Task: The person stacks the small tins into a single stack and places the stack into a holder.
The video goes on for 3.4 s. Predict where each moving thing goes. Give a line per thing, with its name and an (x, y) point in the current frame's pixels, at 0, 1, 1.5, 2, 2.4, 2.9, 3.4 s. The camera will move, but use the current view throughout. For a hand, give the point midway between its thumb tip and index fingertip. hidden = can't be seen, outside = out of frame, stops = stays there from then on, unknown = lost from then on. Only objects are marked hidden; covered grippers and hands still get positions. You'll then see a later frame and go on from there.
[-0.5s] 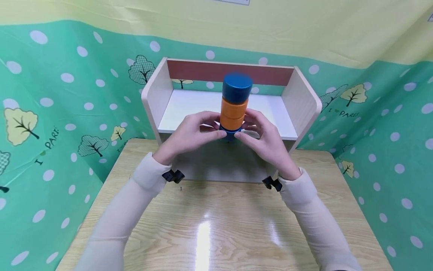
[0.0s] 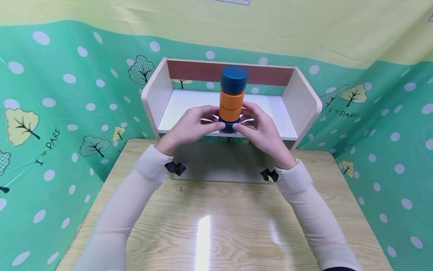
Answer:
stack of blue and orange tins: (231, 102) (230, 98) (230, 95) (229, 92) (230, 89) (229, 86) (229, 86)
left hand: (222, 117) (221, 111) (220, 108) (218, 106) stops

